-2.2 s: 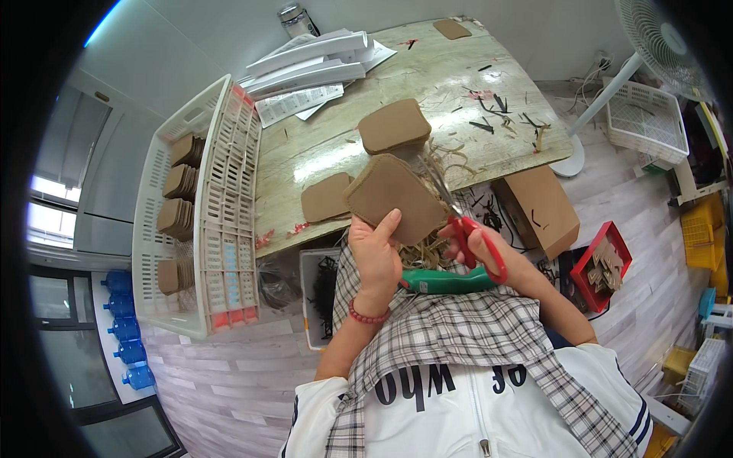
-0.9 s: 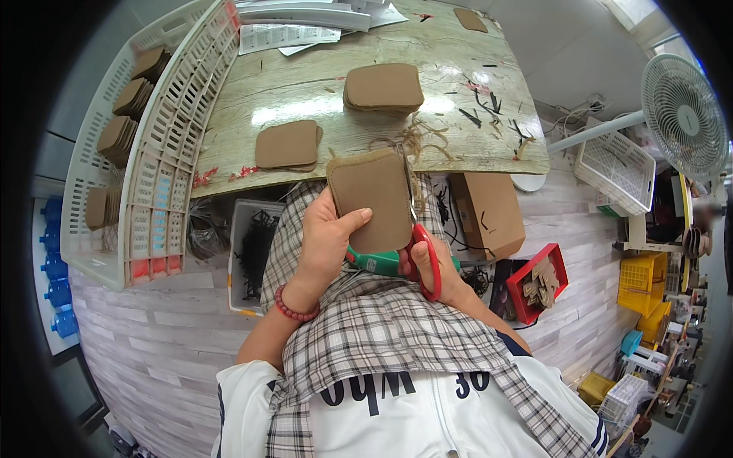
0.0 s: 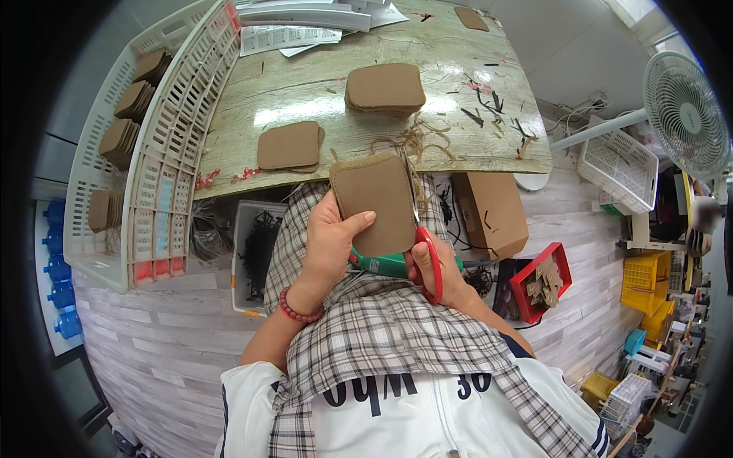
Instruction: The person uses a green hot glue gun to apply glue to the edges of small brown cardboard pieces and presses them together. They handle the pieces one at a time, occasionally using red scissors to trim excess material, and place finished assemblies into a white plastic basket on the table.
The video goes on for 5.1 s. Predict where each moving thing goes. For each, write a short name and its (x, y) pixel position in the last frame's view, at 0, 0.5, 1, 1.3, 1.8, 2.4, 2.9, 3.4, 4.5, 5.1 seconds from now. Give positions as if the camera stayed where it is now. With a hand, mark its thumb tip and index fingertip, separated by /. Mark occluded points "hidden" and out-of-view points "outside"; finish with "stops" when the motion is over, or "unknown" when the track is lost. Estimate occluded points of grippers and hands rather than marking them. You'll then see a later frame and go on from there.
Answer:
brown rounded rectangular piece: (373, 204) (373, 205) (371, 206) (368, 208) (362, 209) (352, 210) (343, 212) (337, 198) (292, 182) (302, 194)
red-handled scissors: (420, 230) (420, 231) (419, 232) (417, 233) (415, 234) (412, 237) (408, 240) (456, 181) (468, 118) (472, 126)
left hand: (371, 213)/(370, 181) (371, 214)/(369, 181) (369, 215)/(369, 183) (366, 216)/(366, 185) (358, 217)/(359, 184) (349, 218)/(351, 185) (337, 220)/(340, 187) (334, 205)/(334, 175) (291, 188)/(283, 162) (288, 196)/(290, 174)
right hand: (416, 244)/(406, 250) (419, 240)/(406, 254) (416, 243)/(408, 256) (414, 244)/(407, 256) (415, 244)/(404, 259) (411, 249)/(403, 259) (407, 254)/(401, 263) (440, 186)/(458, 199) (474, 141)/(481, 126) (399, 280)/(405, 251)

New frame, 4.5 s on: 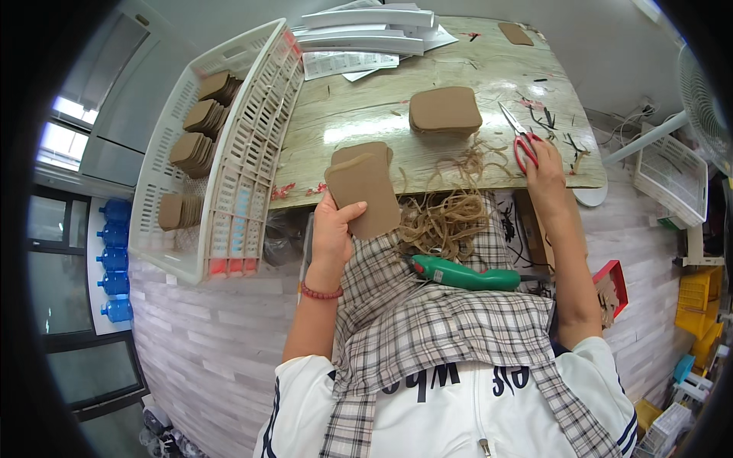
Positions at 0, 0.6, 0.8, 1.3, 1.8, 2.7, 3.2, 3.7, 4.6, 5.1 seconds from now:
brown rounded rectangular piece: (364, 196) (373, 207) (373, 209) (380, 214) (389, 217) (405, 230) (402, 247) (389, 245) (413, 262) (410, 255)
green hot glue gun: (464, 275) (462, 277) (466, 278) (474, 249) (474, 253) (471, 251) (472, 250) (476, 253) (477, 255) (493, 264)
left hand: (363, 201)/(355, 177) (360, 208)/(362, 189) (359, 207)/(360, 192) (366, 211)/(368, 198) (373, 215)/(374, 200) (395, 228)/(399, 212) (396, 242)/(401, 230) (384, 237)/(380, 211) (411, 258)/(412, 228) (399, 238)/(401, 232)
right hand: (529, 158)/(535, 143) (459, 291)/(466, 263) (465, 284)/(476, 271) (497, 253)/(496, 251) (495, 258)/(497, 251) (490, 263)/(494, 252) (491, 261)/(493, 257) (491, 268)/(493, 261) (490, 270)/(494, 261) (505, 282)/(510, 268)

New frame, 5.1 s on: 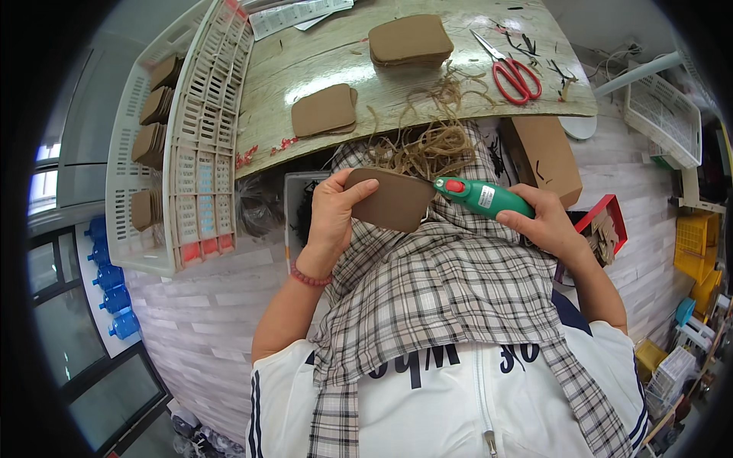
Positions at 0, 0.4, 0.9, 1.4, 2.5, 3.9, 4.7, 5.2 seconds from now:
brown rounded rectangular piece: (389, 199) (400, 203) (410, 206) (349, 164) (319, 152) (365, 171) (380, 171) (388, 174)
green hot glue gun: (484, 198) (470, 196) (453, 179) (459, 180) (434, 193) (408, 220) (428, 211) (428, 211)
left hand: (374, 182)/(375, 175) (388, 186)/(390, 178) (402, 189)/(405, 179) (338, 175)/(328, 165) (320, 166)/(302, 159) (363, 181)/(378, 168) (372, 185)/(357, 170) (378, 189)/(365, 170)
right hand: (500, 219)/(503, 203) (486, 216)/(489, 200) (469, 199)/(473, 188) (471, 199)/(475, 195) (453, 216)/(460, 197) (424, 216)/(424, 207) (435, 149)/(423, 150) (429, 143)/(422, 147)

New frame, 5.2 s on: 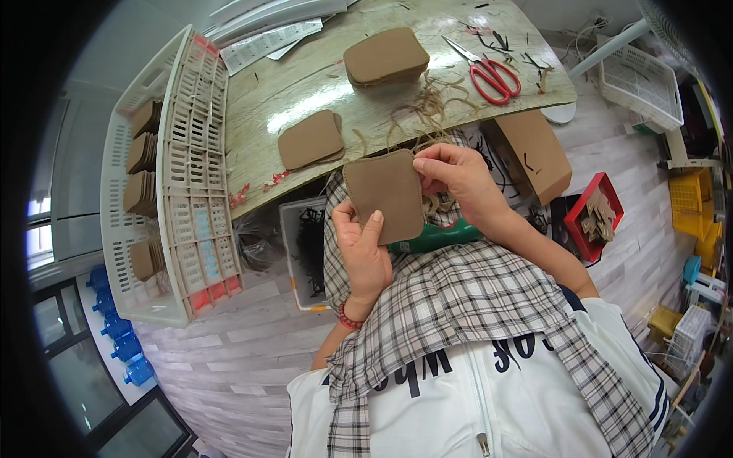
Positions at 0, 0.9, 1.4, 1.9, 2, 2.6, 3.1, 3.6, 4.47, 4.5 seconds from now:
brown rounded rectangular piece: (384, 197) (385, 198) (384, 199) (382, 198) (379, 197) (343, 194) (304, 149) (311, 138) stops
green hot glue gun: (435, 236) (435, 236) (435, 236) (435, 236) (435, 236) (435, 236) (426, 244) (461, 225) (511, 195) (512, 191)
brown rounded rectangular piece: (386, 54) (386, 54) (386, 54) (386, 54) (386, 54) (386, 54) (386, 54) (386, 54) (356, 37) (349, 36)
left hand: (376, 213)/(360, 196) (376, 213)/(362, 198) (376, 213)/(362, 201) (375, 214)/(360, 201) (373, 213)/(359, 201) (341, 206)/(321, 190) (288, 148)/(288, 134) (347, 70)/(334, 44) (343, 53)/(334, 47) (335, 53)/(327, 45)
right hand: (420, 160)/(413, 164) (421, 161)/(415, 167) (420, 162)/(415, 169) (415, 173)/(409, 177) (412, 183)/(407, 184) (435, 226)/(437, 209) (446, 250)/(437, 221) (468, 246)/(470, 218) (491, 221)/(494, 198) (491, 218)/(494, 196)

